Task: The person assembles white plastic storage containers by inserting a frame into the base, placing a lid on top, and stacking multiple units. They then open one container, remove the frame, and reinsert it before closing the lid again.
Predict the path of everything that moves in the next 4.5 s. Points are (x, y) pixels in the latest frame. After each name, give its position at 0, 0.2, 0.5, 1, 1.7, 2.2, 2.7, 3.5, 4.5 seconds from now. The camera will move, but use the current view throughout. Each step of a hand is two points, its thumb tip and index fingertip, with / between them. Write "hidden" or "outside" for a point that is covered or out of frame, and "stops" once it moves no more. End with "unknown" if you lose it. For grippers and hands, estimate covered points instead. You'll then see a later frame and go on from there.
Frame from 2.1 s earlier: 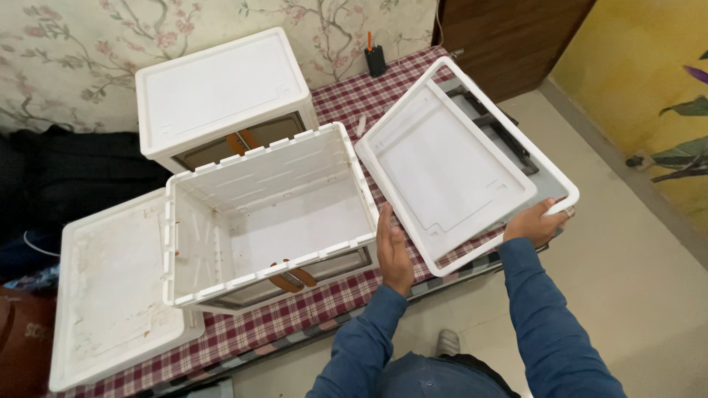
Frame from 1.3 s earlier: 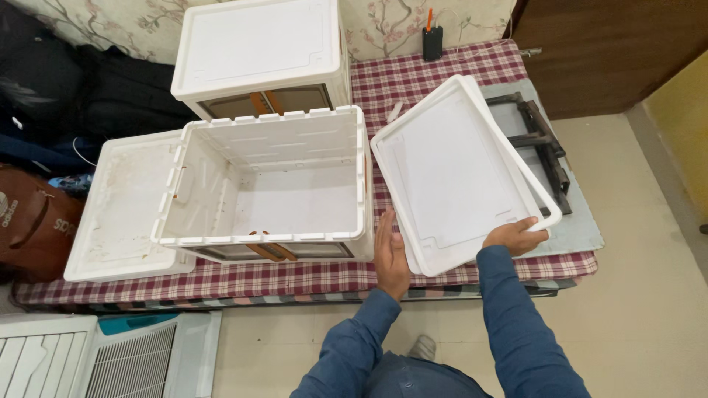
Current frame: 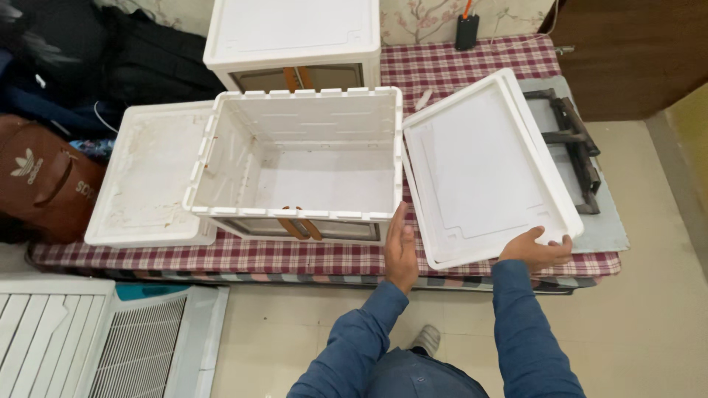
white collapsible storage box with orange handles: (304, 168) (303, 165) (299, 166) (305, 165) (306, 167) (316, 167) (321, 166) (335, 183) (337, 194)
left hand: (408, 228)/(404, 205) (386, 232)/(384, 214) (351, 219)/(349, 201) (353, 210)/(354, 202) (266, 220)/(248, 198) (222, 224)/(198, 200) (241, 211)/(227, 181) (274, 197)/(263, 174) (285, 205)/(283, 192)
right hand: (541, 230)/(566, 237) (481, 202)/(487, 197) (377, 209)/(374, 205) (384, 212)/(384, 206) (284, 220)/(275, 204) (235, 211)/(237, 204) (248, 179)/(249, 173) (276, 168)/(276, 152) (303, 171)/(306, 157)

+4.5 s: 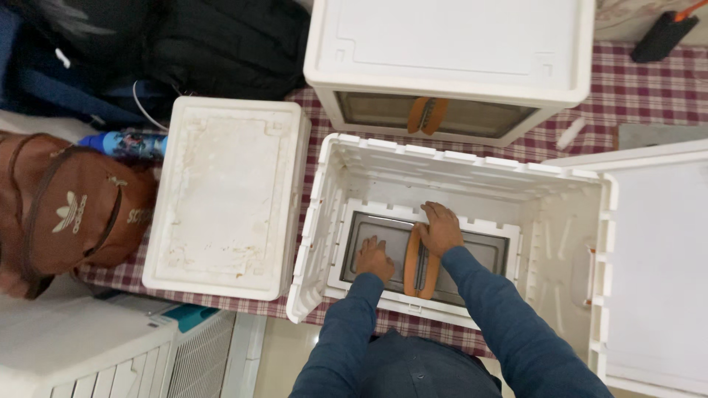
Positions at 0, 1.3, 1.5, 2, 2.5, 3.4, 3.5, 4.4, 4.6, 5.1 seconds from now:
white collapsible storage box with orange handles: (442, 238) (440, 243) (441, 247) (453, 248) (447, 245) (443, 252) (445, 250) (442, 252) stops
left hand: (387, 258)/(383, 237) (477, 190)/(497, 158) (478, 191)/(499, 157) (466, 183)/(483, 146) (369, 178)/(348, 139) (397, 193)/(404, 181) (392, 197)/(402, 182) (382, 253)/(392, 236) (381, 265)/(389, 246) (401, 310)/(396, 282)
right hand: (420, 224)/(424, 204) (498, 241)/(512, 229) (493, 244)/(513, 227) (486, 196)/(500, 177) (441, 167)/(443, 151) (502, 215)/(527, 186) (524, 221)/(567, 194) (499, 281)/(498, 260) (494, 297)/(490, 274) (474, 308)/(488, 286)

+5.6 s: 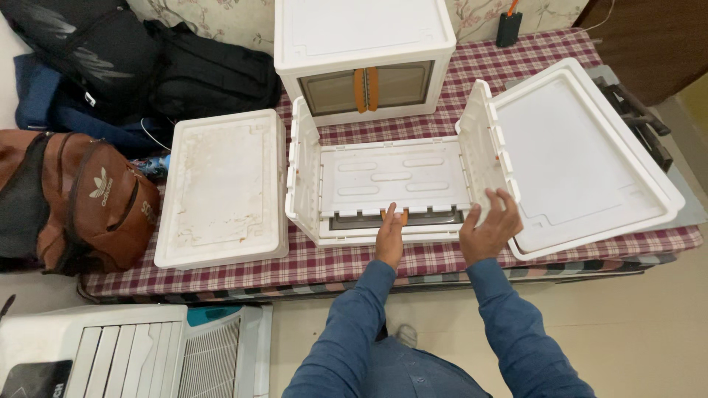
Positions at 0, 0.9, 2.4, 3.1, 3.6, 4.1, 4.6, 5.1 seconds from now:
white collapsible storage box with orange handles: (396, 182) (385, 188) (366, 195) (386, 188) (392, 191) (396, 190) (398, 196) (392, 191)
left hand: (397, 215)/(395, 204) (358, 229)/(358, 220) (328, 229)/(318, 210) (354, 242)/(356, 227) (352, 245)/(353, 235) (327, 228)/(312, 213) (328, 231)/(324, 229) (321, 223)/(315, 218)
right hand: (475, 207)/(489, 191) (413, 234)/(408, 219) (322, 222)/(325, 206) (372, 236)/(386, 218) (378, 243)/(393, 231) (398, 232)/(405, 239) (399, 236)/(403, 243) (400, 236)/(395, 239)

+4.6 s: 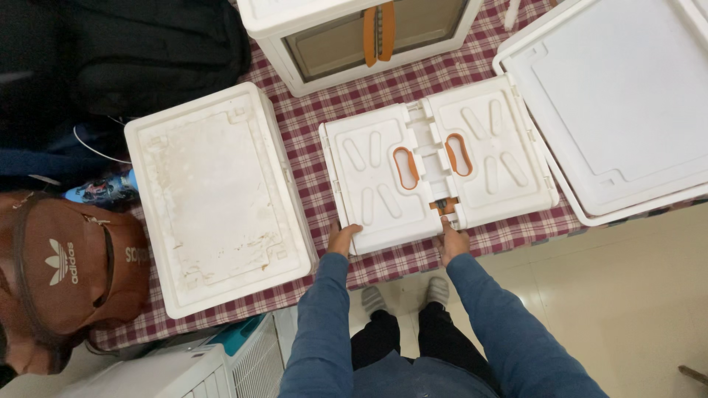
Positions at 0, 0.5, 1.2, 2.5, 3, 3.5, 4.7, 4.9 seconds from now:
white collapsible storage box with orange handles: (436, 166) (436, 164) (370, 124) (201, 172) (193, 164) (200, 167) (195, 190) (200, 192)
left hand: (359, 224)/(350, 217) (360, 230)/(347, 221) (305, 285)/(274, 266) (238, 305)/(235, 298) (223, 273)/(226, 273) (246, 257)/(250, 274) (263, 279)/(224, 295) (297, 275)/(259, 274)
right hand: (444, 216)/(446, 219) (449, 220)/(439, 220) (408, 220)/(402, 210) (248, 184)/(256, 178) (226, 162)/(236, 158) (242, 156)/(251, 156) (308, 206)/(310, 200) (350, 216)/(346, 207)

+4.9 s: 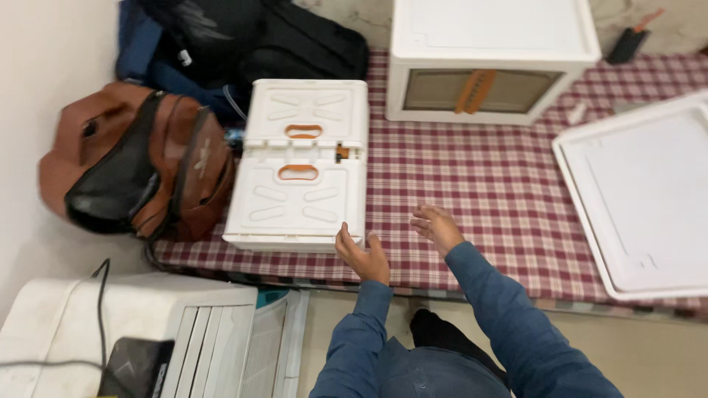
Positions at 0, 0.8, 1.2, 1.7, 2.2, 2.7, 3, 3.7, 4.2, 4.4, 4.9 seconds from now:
white rectangular plastic frame: (647, 197) (647, 197) (647, 197) (647, 197) (647, 197) (688, 220) (695, 216) outside (700, 247) (663, 241) (555, 239)
left hand: (372, 236)/(344, 225) (539, 304)/(521, 281) (608, 349)/(588, 324) (649, 350)/(631, 325) (689, 316)/(668, 295) (682, 283)/(659, 263) (689, 265)/(666, 246) outside outside outside outside/(627, 389)
right hand: (425, 208)/(419, 206) (611, 328)/(599, 314) (699, 388)/(684, 370) outside outside outside outside outside outside outside outside/(694, 287)

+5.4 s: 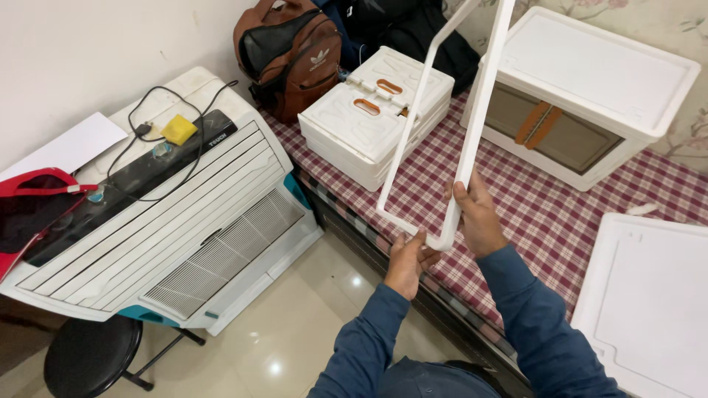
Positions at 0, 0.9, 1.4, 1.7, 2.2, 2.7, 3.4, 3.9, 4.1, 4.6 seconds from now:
white rectangular plastic frame: (448, 116) (405, 68) (386, 89) (382, 97) (377, 100) stops
left hand: (422, 230)/(417, 227) (363, 141)/(338, 133) (356, 126)/(329, 122) (353, 129)/(325, 123) (350, 132)/(322, 123) (349, 140)/(331, 135) (393, 186)/(399, 192) (463, 245)/(467, 250) (488, 276)/(493, 282) (544, 357)/(546, 362)
right hand: (458, 182)/(451, 169) (398, 118)/(402, 110) (391, 117)/(390, 116) (390, 125)/(389, 126) (389, 129)/(394, 133) (393, 129)/(392, 140) (435, 198)/(439, 204) (503, 284)/(505, 286) (539, 340)/(538, 337) outside

